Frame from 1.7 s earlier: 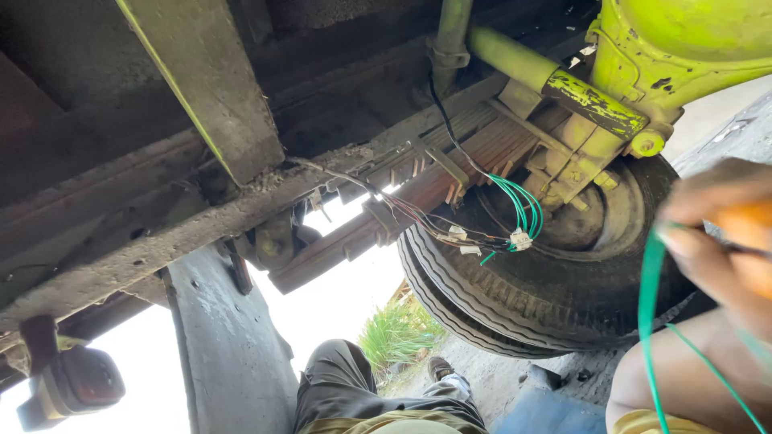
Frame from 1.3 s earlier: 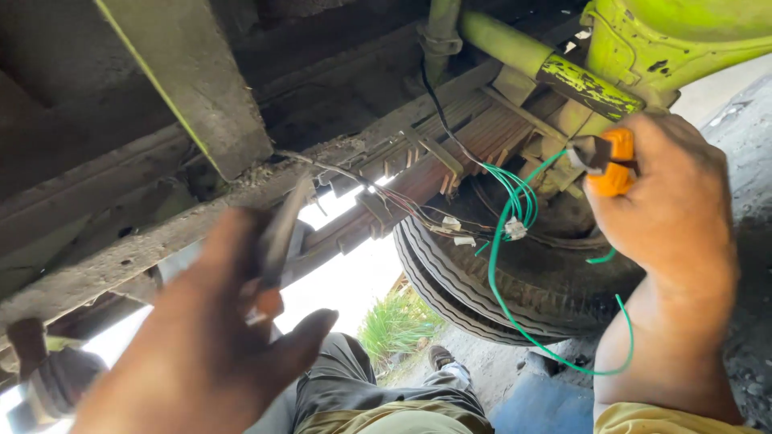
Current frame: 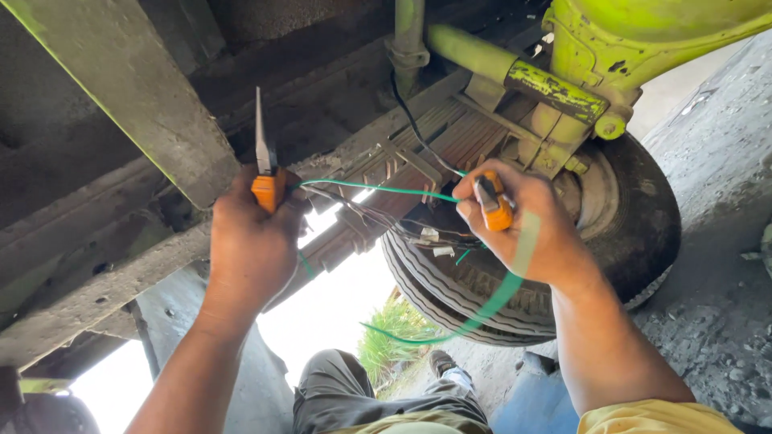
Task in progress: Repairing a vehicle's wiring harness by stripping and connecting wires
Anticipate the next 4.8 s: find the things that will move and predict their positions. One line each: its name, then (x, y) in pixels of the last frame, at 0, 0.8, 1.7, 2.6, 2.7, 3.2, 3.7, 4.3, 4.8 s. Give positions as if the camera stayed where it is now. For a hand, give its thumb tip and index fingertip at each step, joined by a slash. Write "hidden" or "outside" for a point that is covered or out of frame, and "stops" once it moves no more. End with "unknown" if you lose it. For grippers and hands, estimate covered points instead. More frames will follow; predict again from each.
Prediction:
orange-handled needle-nose pliers: (267, 178) (397, 265) (411, 258) (367, 219) (365, 215) (369, 218) (374, 224) (372, 224) (370, 234)
orange-handled side cutters: (492, 201) (489, 202) (494, 217) (433, 172) (432, 172) (427, 180) (424, 187) (422, 194) (414, 198)
long green wire: (482, 316) (441, 351) (484, 332) (496, 331) (509, 325) (513, 325) (513, 328) (500, 357) (488, 356)
left hand: (306, 196)/(300, 193) (418, 295)/(409, 326) (429, 286)/(407, 320) (374, 216)/(386, 266) (372, 212)/(384, 263) (376, 215)/(386, 258) (388, 228)/(395, 265) (384, 224)/(389, 268) (378, 233)/(383, 264)
right hand: (467, 208)/(462, 198) (452, 200)/(461, 168) (462, 199)/(474, 173) (443, 208)/(455, 189) (447, 211)/(450, 187) (443, 220)/(433, 185) (442, 223)/(436, 194) (434, 231)/(430, 193) (428, 230)/(418, 199)

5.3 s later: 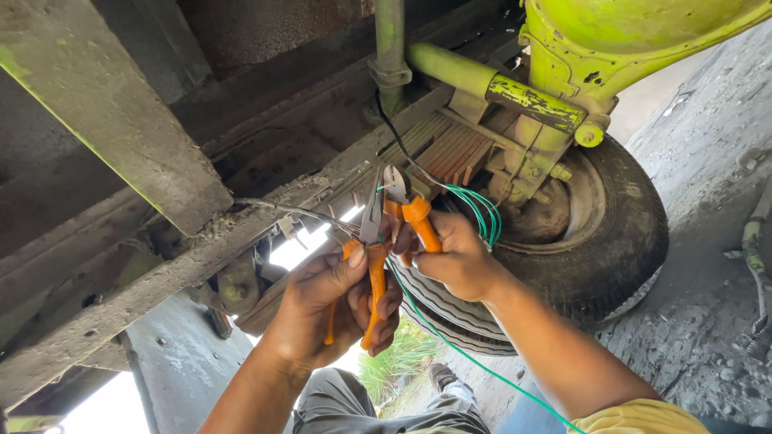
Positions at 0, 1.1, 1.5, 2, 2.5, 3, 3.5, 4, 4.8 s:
orange-handled needle-nose pliers: (367, 248) (310, 268) (324, 343) hidden hidden hidden hidden hidden hidden
long green wire: (476, 362) (423, 369) (388, 419) (432, 356) (478, 393) (470, 415) (482, 407) (486, 384) (495, 371)
wiring harness with white connectors: (413, 250) (413, 250) (413, 250) (413, 250) (413, 250) (431, 252) (429, 264) (423, 266) (419, 266)
left hand: (360, 251)/(386, 273) (323, 277)/(317, 324) (339, 347)/(333, 385) outside/(344, 421) (331, 381)/(329, 367) (345, 229)/(358, 214) (344, 226)/(355, 216) (351, 229)/(353, 225) (354, 230)/(357, 215)
right hand: (417, 262)/(401, 239) outside (367, 339)/(336, 316) (374, 290)/(369, 289) (375, 274)/(367, 251) (361, 253)/(365, 243) (364, 239)/(381, 253) (363, 225)/(372, 210) (375, 238)/(376, 249)

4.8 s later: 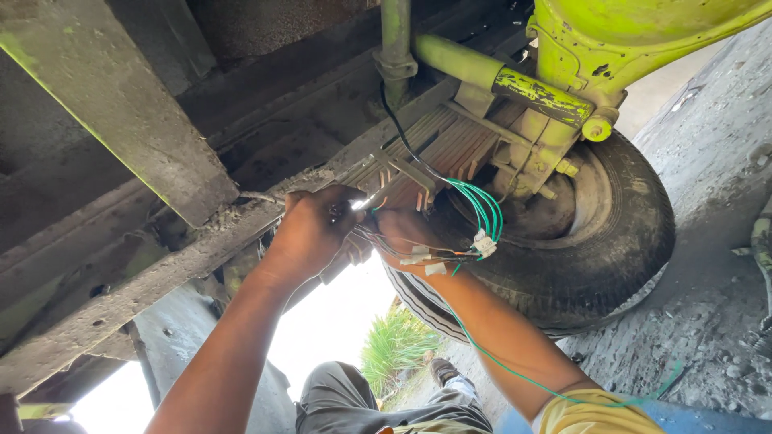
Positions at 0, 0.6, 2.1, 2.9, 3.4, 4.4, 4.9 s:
long green wire: (495, 360) (495, 350) (476, 379) (476, 384) (458, 400) (482, 362) (482, 358)
left hand: (355, 219)/(358, 204) (366, 213)/(366, 208) (362, 201)/(362, 203) (360, 202)/(364, 204) (360, 205)/(362, 205) (354, 212)/(358, 216) (362, 225)/(358, 209)
right hand: (377, 228)/(378, 239) (365, 218)/(372, 204) (367, 209)/(374, 205) (369, 217)/(364, 208) (376, 215)/(376, 209) (363, 237)/(371, 222) (364, 223)/(365, 213)

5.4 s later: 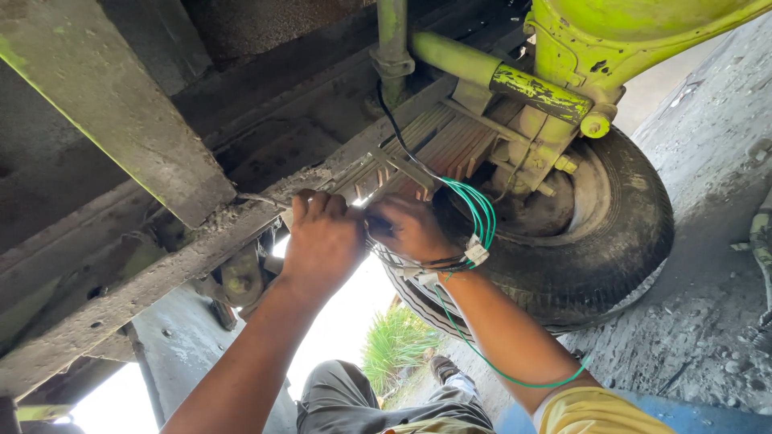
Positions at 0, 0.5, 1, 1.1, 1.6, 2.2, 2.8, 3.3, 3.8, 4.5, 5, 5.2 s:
long green wire: (482, 358) (476, 347) (464, 399) (518, 408) (524, 409) (438, 400) (492, 369) (499, 387) (426, 405) (483, 375) (447, 315) (499, 257)

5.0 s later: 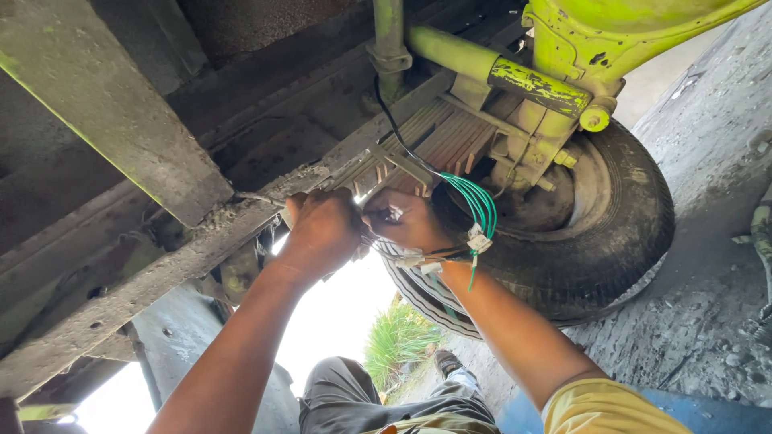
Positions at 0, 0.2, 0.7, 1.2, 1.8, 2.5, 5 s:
long green wire: (446, 309) (498, 250) (471, 319) (592, 357) (590, 346) (595, 358) (494, 345)
wiring harness with white connectors: (413, 256) (411, 263) (411, 257) (413, 260) (415, 258) (407, 265) (398, 242)
left hand: (362, 223)/(356, 223) (365, 224)/(359, 224) (360, 218)/(354, 218) (360, 218)/(354, 221) (365, 219)/(354, 221) (360, 225)/(344, 218) outside
right hand: (367, 231)/(370, 215) (368, 220)/(367, 222) (371, 216)/(371, 217) (363, 228)/(368, 212) (367, 213)/(370, 210) (364, 220)/(360, 215) unknown

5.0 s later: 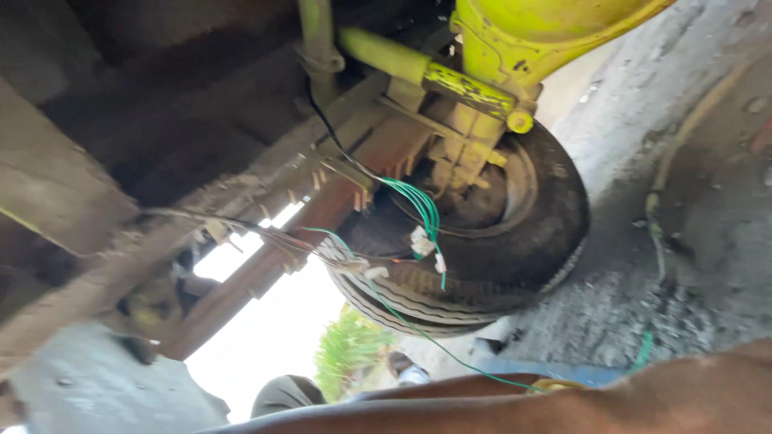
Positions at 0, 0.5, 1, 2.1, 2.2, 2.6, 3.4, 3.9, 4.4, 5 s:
long green wire: (452, 356) (452, 356) (452, 356) (498, 323) (494, 324) (507, 310) (510, 335) (493, 361) (523, 298) (485, 319)
wiring harness with white connectors: (356, 262) (356, 262) (356, 262) (378, 268) (374, 270) (376, 262) (371, 261) (368, 286) (370, 269) (367, 267)

